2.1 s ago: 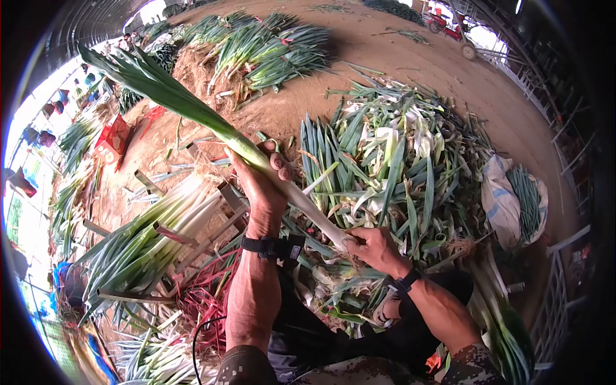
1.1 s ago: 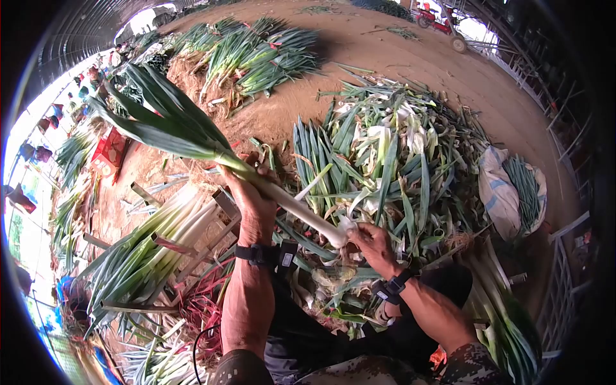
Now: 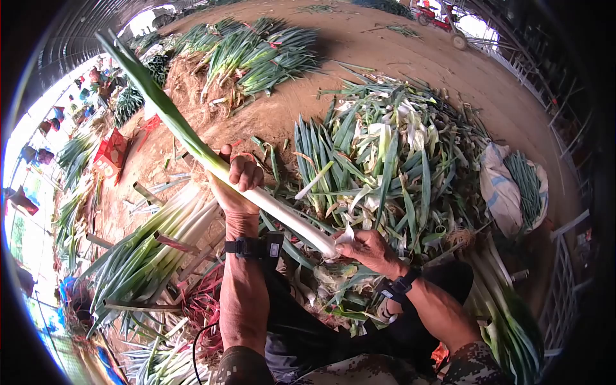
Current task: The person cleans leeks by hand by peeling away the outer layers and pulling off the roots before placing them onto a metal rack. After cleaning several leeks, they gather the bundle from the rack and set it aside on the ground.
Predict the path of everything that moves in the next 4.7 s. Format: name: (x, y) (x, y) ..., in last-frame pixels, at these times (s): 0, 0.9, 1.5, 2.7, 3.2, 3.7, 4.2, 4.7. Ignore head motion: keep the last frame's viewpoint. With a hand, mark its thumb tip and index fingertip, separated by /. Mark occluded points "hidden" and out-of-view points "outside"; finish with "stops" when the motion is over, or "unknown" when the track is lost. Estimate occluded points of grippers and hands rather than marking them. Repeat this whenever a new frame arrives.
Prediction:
thick straight leek: (218, 167) (222, 166) (214, 164) (241, 158) (254, 159) (281, 144) (446, 209) (519, 275)
left hand: (208, 159)/(227, 145) (222, 160)/(239, 162) (216, 159)/(233, 163) (218, 150)/(253, 138) (279, 152)/(284, 167) (307, 154)/(304, 163) (430, 225)/(422, 213) (422, 229)/(419, 215)
right hand: (341, 246)/(338, 246) (359, 226)/(357, 218) (350, 242)/(348, 233) (328, 262)/(329, 250) (340, 269)/(339, 252) (367, 241)/(362, 224) (457, 206)/(443, 184) (520, 291)/(524, 264)

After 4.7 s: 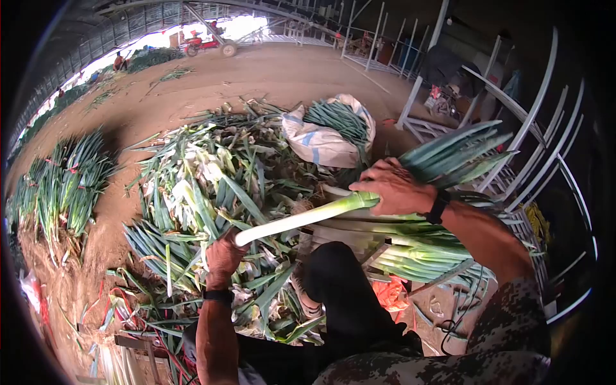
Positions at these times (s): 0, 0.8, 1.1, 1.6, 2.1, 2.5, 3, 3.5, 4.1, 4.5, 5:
thick straight leek: (358, 201) (412, 219) (408, 222) (405, 223) (400, 222) (399, 224) (391, 225) hidden hidden hidden hidden
leek with curved stalk and bent leaf: hidden hidden hidden hidden hidden hidden hidden hidden (184, 280) (185, 266) (165, 244)
left hand: (250, 245)/(239, 237) (330, 220)/(334, 211) (326, 223)/(328, 219) (321, 214)/(323, 206) (314, 225)/(315, 219) (346, 235)/(344, 220) (271, 222)/(268, 218) (147, 259)/(151, 257) (210, 301)/(208, 306) (215, 283)/(221, 286) (191, 267)/(190, 258)
right hand: (376, 208)/(356, 189) (424, 237)/(419, 217) (419, 242)/(414, 222) (419, 243)/(414, 221) (418, 235)/(409, 222) (413, 243)/(407, 226) (400, 223)/(397, 206) (229, 222)/(215, 205) (206, 233)/(199, 231) (205, 232)/(198, 230) (201, 225)/(192, 224)

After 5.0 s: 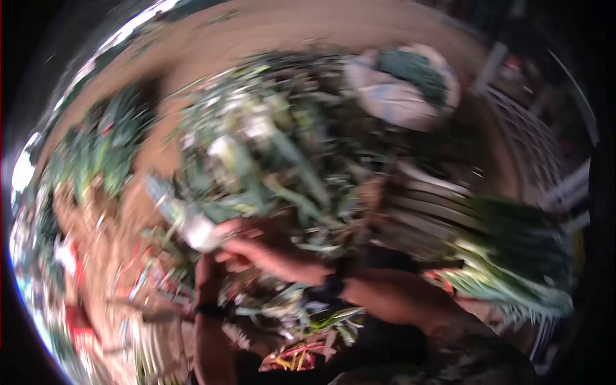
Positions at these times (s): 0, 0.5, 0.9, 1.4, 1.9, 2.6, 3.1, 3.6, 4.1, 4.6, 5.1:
leek with curved stalk and bent leaf: (193, 229) (182, 235) (209, 197) (169, 238) (168, 245) (160, 270) (134, 292) (129, 328) (135, 307) (128, 313) (132, 316)
green and withered outer leek leaves: hidden hidden (221, 145) (158, 187) (159, 197) (155, 238) (167, 245) (205, 309) (220, 335) (278, 310) hidden
left hand: (224, 257)/(223, 244) (162, 277)/(172, 263) (264, 306)/(251, 285) (175, 259)/(183, 246) (181, 265)/(181, 253) (146, 291)/(149, 267) (130, 284)/(133, 276) (120, 310)/(126, 301) (123, 303)/(129, 297) (120, 317)/(123, 307) (101, 313)/(107, 293)
right hand: (226, 243)/(216, 234) (215, 242)/(208, 246) (216, 221)/(210, 213) (190, 262)/(187, 248) (184, 259)/(182, 258) (184, 276)/(184, 268) (185, 266)/(190, 281) (254, 331)/(264, 344) (281, 357)/(272, 343) (340, 346)/(337, 340) (194, 331)/(182, 312)

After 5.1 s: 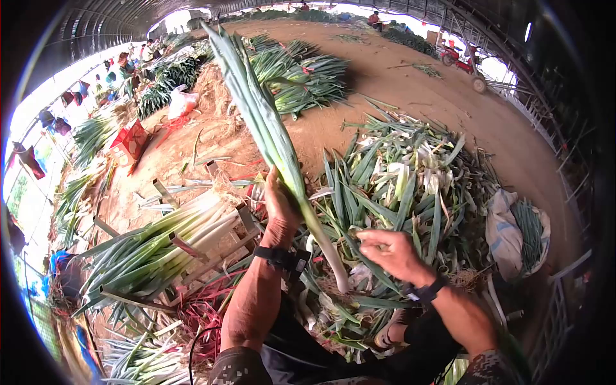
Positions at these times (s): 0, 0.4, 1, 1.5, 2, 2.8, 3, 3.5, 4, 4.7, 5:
leek with curved stalk and bent leaf: (299, 197) (306, 211) (327, 206) (345, 208) (344, 207) (349, 199) (350, 201) (346, 202) (349, 211) (318, 204) (319, 204)
left hand: (272, 166)/(296, 164) (293, 172)/(326, 169) (299, 173)/(315, 168) (333, 187)/(331, 171) (333, 187)/(330, 173) (347, 188)/(345, 177) (347, 188)/(345, 178) (339, 183)/(336, 172) (330, 181)/(332, 174) (281, 176)/(298, 172) (285, 170)/(317, 163)
right hand: (365, 251)/(363, 234) (343, 234)/(328, 232) (352, 237)/(350, 229) (351, 220)/(357, 221) (354, 223)/(357, 224) (359, 221)/(357, 222) (360, 222)/(358, 224) (354, 223)/(358, 216) (364, 224)/(363, 223) (431, 221)/(428, 221) (356, 257)/(353, 245)

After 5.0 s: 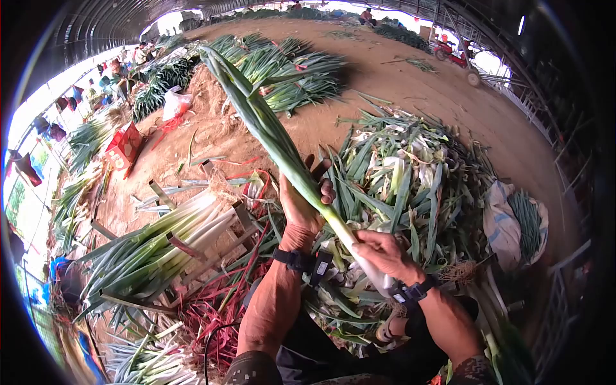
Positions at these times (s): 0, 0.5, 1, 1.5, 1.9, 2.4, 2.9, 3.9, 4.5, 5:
leek with curved stalk and bent leaf: (315, 197) (313, 198) (312, 199) (307, 198) (272, 180) (275, 184) (244, 177) (267, 176) (252, 179) (257, 181)
left hand: (280, 165)/(312, 157) (266, 171)/(304, 164) (266, 171)/(301, 169) (267, 180)/(299, 173) (251, 171)/(274, 164) (259, 171)/(269, 171) (234, 170)/(245, 170) (249, 169)/(270, 160) (241, 164)/(274, 148) (238, 164)/(273, 148)
right hand: (354, 250)/(350, 238) (343, 243)/(345, 236) (351, 238)/(352, 236) (383, 217)/(375, 221) (397, 263)/(396, 266) (349, 264)/(352, 242) (392, 283)/(390, 275) (364, 253)/(365, 251) (372, 262)/(371, 255) (351, 278)/(350, 275)

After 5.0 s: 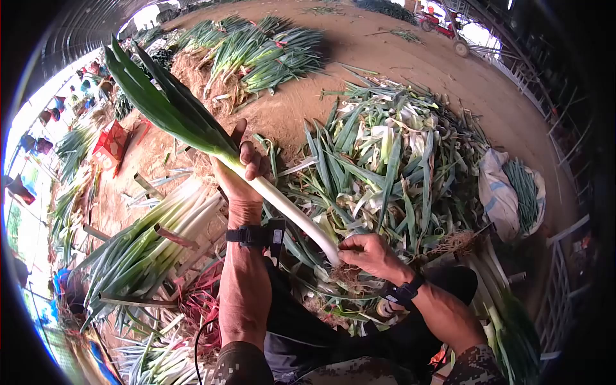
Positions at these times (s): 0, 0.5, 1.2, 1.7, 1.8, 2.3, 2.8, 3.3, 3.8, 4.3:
leek with curved stalk and bent leaf: (231, 159) (238, 160) (232, 163) (236, 166) (233, 165) (229, 166) (227, 169) (224, 168) (217, 167) (223, 170)
left hand: (210, 143)/(245, 122) (204, 148)/(233, 137) (205, 151)/(236, 134) (213, 156)/(233, 143) (210, 156)/(230, 143) (209, 164)/(227, 151) (203, 157)/(228, 147) (202, 153)/(225, 145) (203, 157)/(220, 146) (189, 158)/(229, 137)
right hand: (342, 255)/(341, 251) (347, 241)/(349, 240) (358, 239)/(354, 230) (357, 242)/(353, 242) (356, 238)/(353, 236) (357, 245)/(353, 236) (358, 234)/(357, 229) (360, 235)/(358, 225) (376, 220)/(375, 221) (349, 261)/(347, 245)

